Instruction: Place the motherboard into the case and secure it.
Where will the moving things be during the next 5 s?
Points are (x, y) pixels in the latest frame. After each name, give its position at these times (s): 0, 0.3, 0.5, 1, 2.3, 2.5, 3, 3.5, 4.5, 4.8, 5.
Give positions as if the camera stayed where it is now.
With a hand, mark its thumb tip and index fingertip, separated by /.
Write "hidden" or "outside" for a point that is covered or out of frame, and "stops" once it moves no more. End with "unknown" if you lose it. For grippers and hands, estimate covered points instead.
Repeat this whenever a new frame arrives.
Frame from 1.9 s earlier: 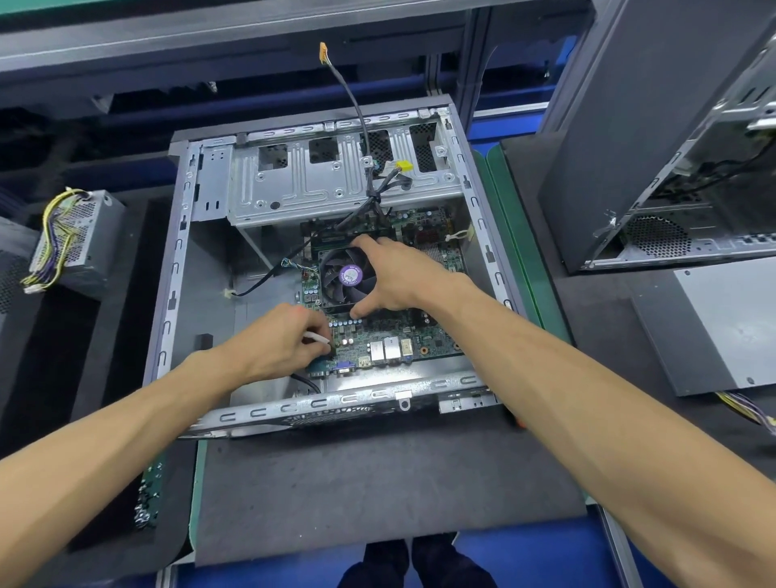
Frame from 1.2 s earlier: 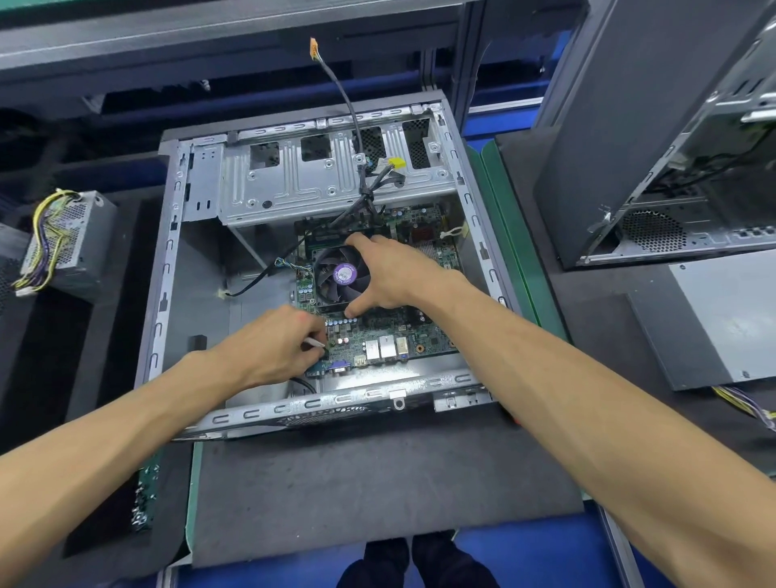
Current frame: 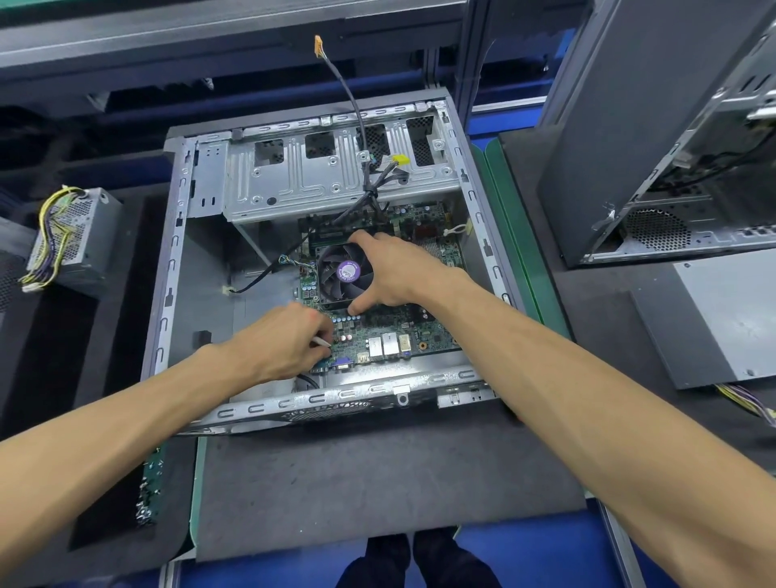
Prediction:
green motherboard with CPU fan: (382, 291) (383, 292) (383, 293) (386, 292) (383, 320) (384, 320) (382, 318) (389, 319) (393, 315) (391, 298) (391, 298)
left hand: (326, 345)/(322, 347) (323, 343)/(319, 345) (318, 344)/(315, 346) (326, 352)/(321, 349) (292, 328)/(287, 343) (286, 334)/(285, 351) (291, 324)/(277, 341) (372, 359)/(366, 279) (381, 358)/(370, 290) (335, 289)/(336, 265) (272, 275)/(284, 269)
right hand: (347, 314)/(353, 236) (347, 316)/(353, 238) (347, 317)/(352, 240) (349, 316)/(354, 239) (354, 360)/(351, 268) (354, 359)/(350, 272) (329, 334)/(358, 289) (439, 148)/(438, 133) (446, 171)/(448, 142) (395, 199)/(385, 192) (335, 233)/(327, 233)

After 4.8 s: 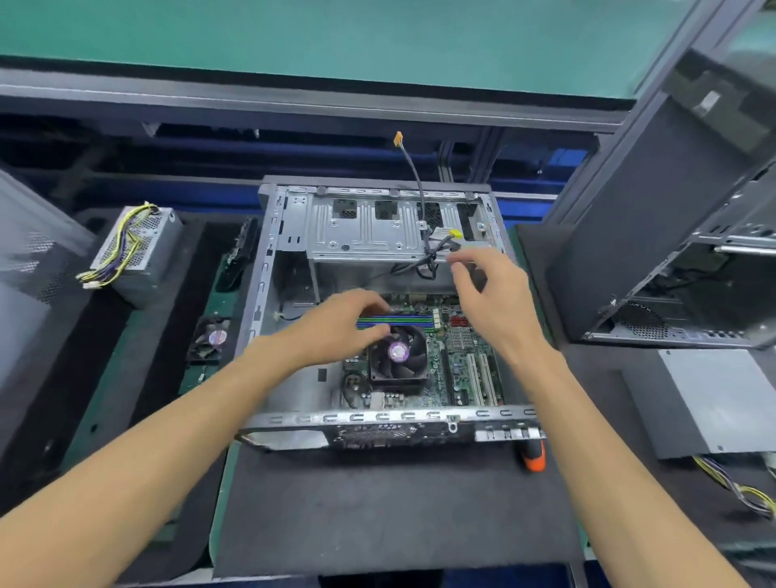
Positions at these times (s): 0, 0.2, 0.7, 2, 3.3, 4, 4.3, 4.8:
left hand: (391, 328)/(391, 308) (349, 308)/(358, 305) (160, 433)/(184, 415) (177, 474)/(172, 469) (182, 471)/(191, 464) (197, 485)/(207, 470) (164, 489)/(174, 485) (182, 506)/(183, 499)
right hand: (458, 264)/(448, 257) (413, 283)/(404, 282) (251, 361)/(238, 371) (174, 458)/(156, 463) (210, 479)/(191, 482) (234, 482)/(216, 485) (212, 488)/(194, 492) (190, 476)/(175, 478)

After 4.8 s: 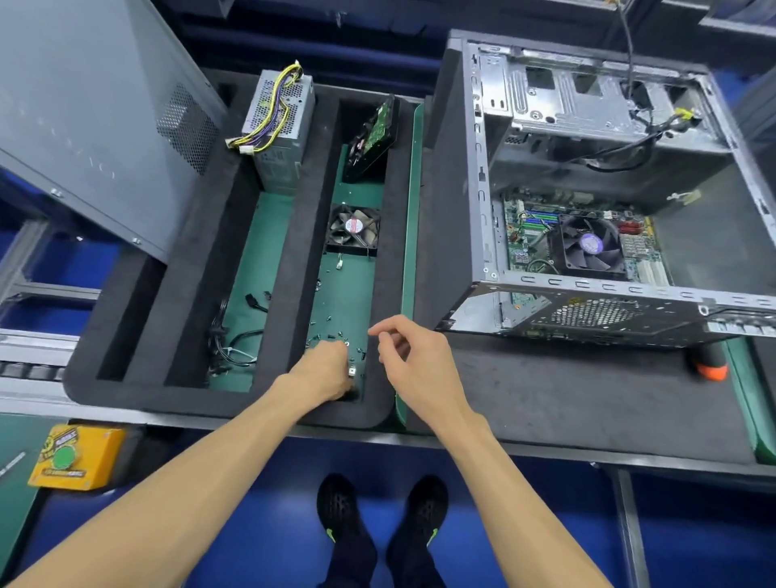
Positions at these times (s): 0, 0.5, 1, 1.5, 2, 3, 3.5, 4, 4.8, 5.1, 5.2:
orange and black screwdriver: (709, 360) (709, 360) (709, 360) (709, 360) outside (722, 121) (727, 118) (727, 115) (696, 125) (704, 121) (722, 118)
small metal screw: hidden (361, 352) (489, 390) (667, 408) outside (598, 174) (614, 133) (614, 129) (627, 114) (595, 119) (615, 139)
left hand: (340, 374)/(338, 369) (356, 346)/(346, 347) (495, 396)/(485, 397) (667, 424)/(662, 415) outside (610, 167)/(604, 162) (612, 132)/(607, 137) (616, 126)/(605, 133) (631, 123)/(625, 113) (608, 169)/(604, 142) (596, 211)/(591, 188)
right hand: (384, 337)/(371, 336) (403, 331)/(388, 331) (515, 363)/(503, 364) (719, 378)/(753, 360) outside (735, 89)/(702, 121) (751, 91)/(722, 114) (753, 89)/(718, 116) (720, 103)/(696, 117) (734, 100)/(704, 112) (749, 96)/(729, 109)

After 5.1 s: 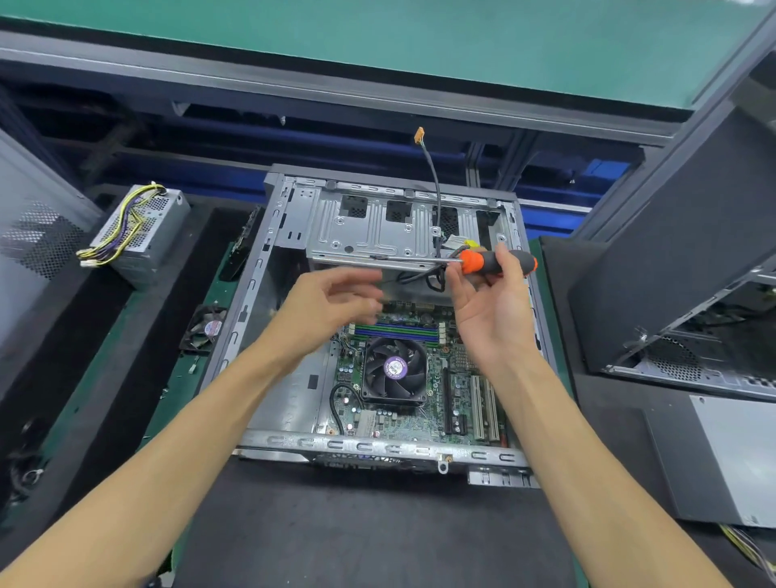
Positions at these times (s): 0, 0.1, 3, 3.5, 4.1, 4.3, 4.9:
orange and black screwdriver: (475, 261) (484, 260) (335, 378) (325, 376) (333, 376) (330, 379) (326, 380)
small metal screw: (373, 257) (390, 277) hidden hidden hidden hidden hidden
left hand: (380, 306)/(383, 278) (386, 342)/(390, 315) (380, 290)/(367, 313) (352, 374)/(325, 355) (354, 395)/(323, 352) (318, 388)/(334, 372) (332, 391)/(323, 369)
right hand: (493, 245)/(470, 254) (501, 243)/(482, 255) (311, 410)/(315, 370) (296, 414)/(310, 382) (304, 406)/(299, 398) (306, 411)/(320, 405) (307, 424)/(324, 422)

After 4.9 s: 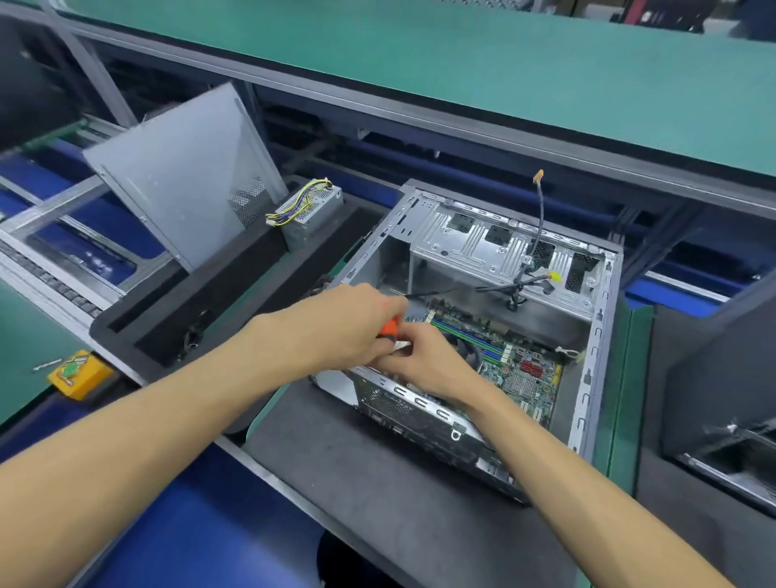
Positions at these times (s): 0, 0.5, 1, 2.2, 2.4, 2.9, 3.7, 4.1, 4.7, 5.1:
orange and black screwdriver: (389, 332) (382, 332) (387, 335) (256, 323) (264, 341) (275, 351) (252, 333) (243, 322) stops
small metal screw: hidden hidden hidden hidden hidden hidden (250, 263) (241, 249) (245, 236) (246, 231)
left hand: (390, 338)/(389, 322) (395, 348)/(385, 324) (380, 350)/(405, 336) (243, 344)/(256, 339) (249, 367)/(262, 362) (257, 369)/(264, 369) (245, 258)/(249, 260) (244, 246)/(242, 247) (247, 233)/(246, 234) (251, 229)/(244, 229)
right hand: (365, 358)/(377, 360) (364, 358)/(374, 359) (363, 353)/(377, 354) (238, 329)/(242, 328) (250, 343)/(249, 358) (261, 353)/(261, 361) (245, 329)/(233, 347) (232, 317)/(225, 338) (236, 308)/(229, 330) (236, 312)/(234, 334)

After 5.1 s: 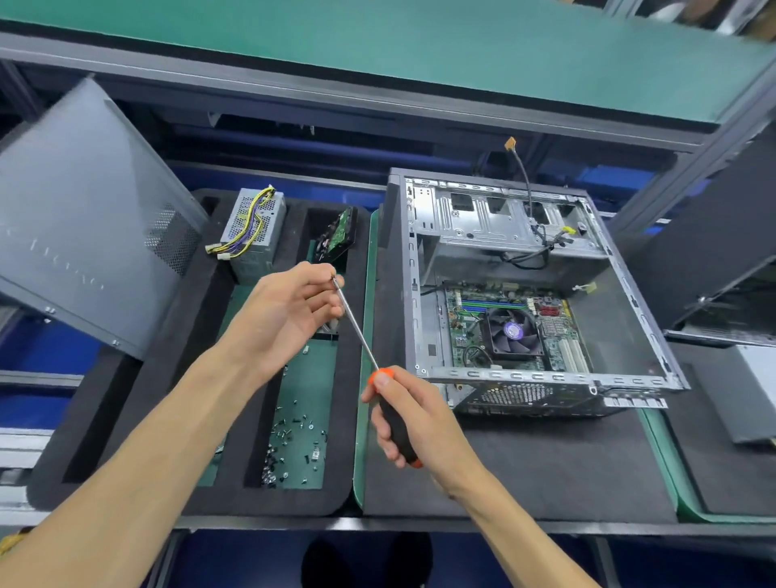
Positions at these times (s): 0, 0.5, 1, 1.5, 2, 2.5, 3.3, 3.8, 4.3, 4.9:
orange and black screwdriver: (382, 377) (480, 345) (603, 280) (610, 230) (584, 224) (575, 211) (500, 249) (492, 253) (500, 245) (496, 252)
small metal screw: (333, 279) (441, 235) (527, 200) (504, 206) (498, 195) (519, 251) hidden hidden hidden hidden
left hand: (333, 274)/(336, 277) (441, 230)/(452, 237) (523, 198)/(530, 205) (500, 205)/(505, 209) (515, 205)/(517, 210) (511, 343)/(496, 299) (523, 360)/(501, 310) (518, 353)/(499, 313) (544, 227)/(494, 223) (525, 249)/(487, 235)
right hand: (374, 376)/(366, 401) (473, 345)/(460, 365) (607, 295)/(613, 281) (648, 235)/(636, 229) (626, 221)/(610, 226) (583, 190)/(598, 177) (488, 249)/(496, 231) (473, 256)/(489, 240) (480, 262)/(491, 247) (475, 274)/(484, 263)

